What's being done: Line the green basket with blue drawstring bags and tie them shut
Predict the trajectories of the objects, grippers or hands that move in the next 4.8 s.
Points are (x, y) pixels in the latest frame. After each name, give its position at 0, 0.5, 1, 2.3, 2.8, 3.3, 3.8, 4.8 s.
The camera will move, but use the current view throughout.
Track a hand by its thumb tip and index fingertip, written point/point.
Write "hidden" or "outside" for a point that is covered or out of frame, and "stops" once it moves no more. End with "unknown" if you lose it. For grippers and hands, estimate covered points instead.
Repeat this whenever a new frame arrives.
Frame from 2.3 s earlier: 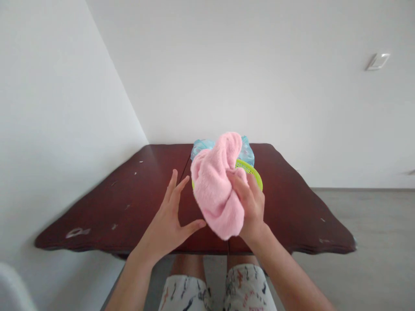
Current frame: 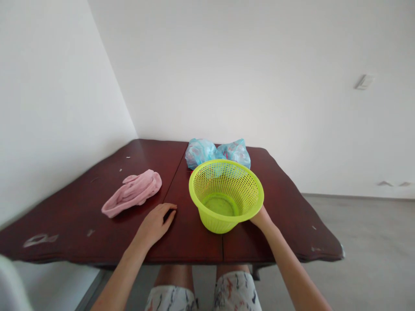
blue drawstring bag: (235, 153) hidden hidden (279, 211) (275, 213) (281, 240) (293, 268) (279, 281)
left hand: (174, 211)/(176, 210) (173, 210)/(176, 210) (173, 210)/(176, 211) (174, 211)/(176, 211) (173, 212)/(175, 211) (242, 258)/(248, 247) (282, 286)/(271, 270) (259, 264)/(250, 245)

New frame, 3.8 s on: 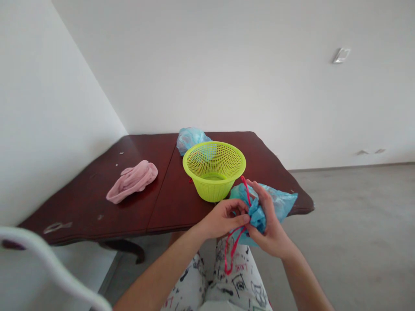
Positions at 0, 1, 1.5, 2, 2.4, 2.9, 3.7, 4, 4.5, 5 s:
blue drawstring bag: (262, 210) (251, 218) (249, 225) (249, 225) (243, 226) (236, 225) (204, 258) (198, 259) (214, 257) (217, 259)
left hand: (252, 221)/(248, 217) (236, 210)/(231, 201) (210, 197)/(218, 200) (223, 212)/(226, 213) (199, 201)/(204, 207) (186, 207)/(183, 215) (185, 198)/(191, 199) (171, 222)/(187, 213) (153, 208)/(154, 202) (135, 204)/(135, 196)
right hand: (247, 222)/(254, 184) (245, 210)/(247, 213) (256, 200)/(258, 208) (235, 208)/(239, 212) (245, 196)/(248, 210) (261, 185)/(258, 193) (255, 201)/(250, 188) (260, 192)/(256, 185) (260, 203)/(252, 194) (260, 196)/(250, 181)

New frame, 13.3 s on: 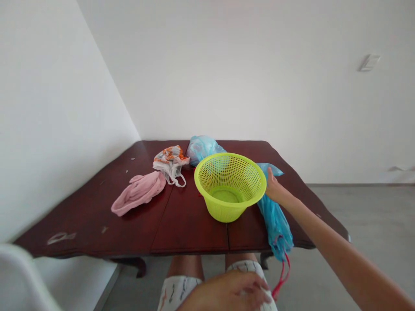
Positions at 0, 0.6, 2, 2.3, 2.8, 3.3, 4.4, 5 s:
blue drawstring bag: (274, 210) (267, 190) stops
blue drawstring bag: (204, 149) (204, 149) (181, 108) (133, 135) (159, 207) outside outside outside
left hand: (263, 304)/(269, 296) (180, 211)/(184, 220) (156, 107)/(152, 101) (76, 138)/(61, 138) unknown
right hand: (255, 182)/(263, 168) (255, 188)/(254, 178) (259, 182)/(257, 174) (300, 166)/(290, 160) (276, 248)/(267, 240) outside/(246, 264) (235, 266)/(230, 244) (238, 257)/(229, 252)

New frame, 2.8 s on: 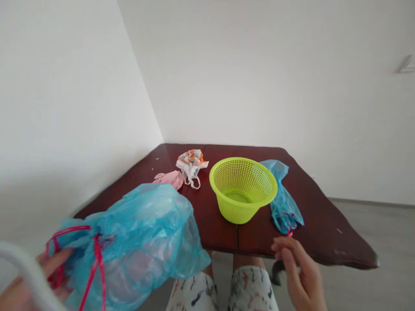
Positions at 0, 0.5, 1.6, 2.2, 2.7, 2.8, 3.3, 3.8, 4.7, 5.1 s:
blue drawstring bag: (181, 198) (206, 289) (229, 300) (222, 301) (225, 298) (226, 297) (233, 299) (230, 303) (230, 306) (233, 303)
right hand: (283, 252)/(275, 243) outside/(251, 256) (240, 254)/(236, 236) (243, 246)/(236, 243) (251, 234)/(248, 253) (255, 236)/(251, 252) (260, 236)/(253, 248) (237, 246)/(236, 244) (253, 232)/(257, 254) (245, 236)/(247, 256)

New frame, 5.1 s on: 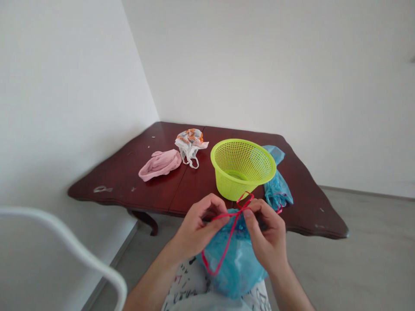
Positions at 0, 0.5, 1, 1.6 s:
left hand: (229, 215)/(223, 216) (177, 202)/(181, 208) (96, 271)/(135, 274) (229, 234)/(231, 215)
right hand: (247, 206)/(247, 223) (258, 201)/(257, 214) (259, 200)/(262, 211) (258, 193)/(259, 216)

